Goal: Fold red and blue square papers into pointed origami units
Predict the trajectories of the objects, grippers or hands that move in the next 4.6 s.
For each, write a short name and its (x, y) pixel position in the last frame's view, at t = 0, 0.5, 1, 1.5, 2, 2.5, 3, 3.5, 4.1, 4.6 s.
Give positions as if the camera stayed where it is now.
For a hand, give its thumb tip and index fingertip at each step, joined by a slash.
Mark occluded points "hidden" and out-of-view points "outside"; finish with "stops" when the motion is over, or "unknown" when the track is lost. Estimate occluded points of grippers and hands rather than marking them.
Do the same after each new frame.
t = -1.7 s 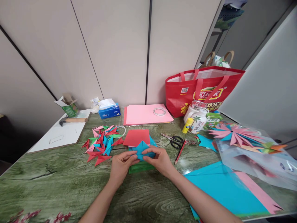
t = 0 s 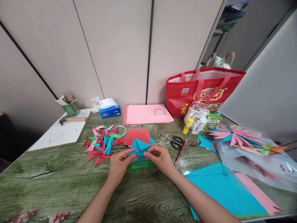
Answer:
folded blue origami paper: (141, 150) (140, 150) (140, 150) (142, 151) (139, 150) (142, 155) (143, 154) (140, 157) (140, 159) (138, 159)
left hand: (137, 156)/(136, 149) (137, 155)/(135, 148) (137, 156)/(136, 149) (140, 157)/(138, 151) (135, 154)/(131, 141) (140, 159)/(137, 147) (136, 155)/(136, 149) (141, 156)/(142, 158) (142, 158)/(142, 162) (141, 159)/(143, 163)
right hand: (144, 154)/(147, 155) (145, 152)/(146, 155) (146, 153)/(148, 153) (143, 158)/(147, 154) (147, 155)/(147, 154) (144, 158)/(143, 155) (145, 156)/(144, 152) (145, 155)/(146, 146) (146, 157)/(144, 156) (142, 160)/(139, 157)

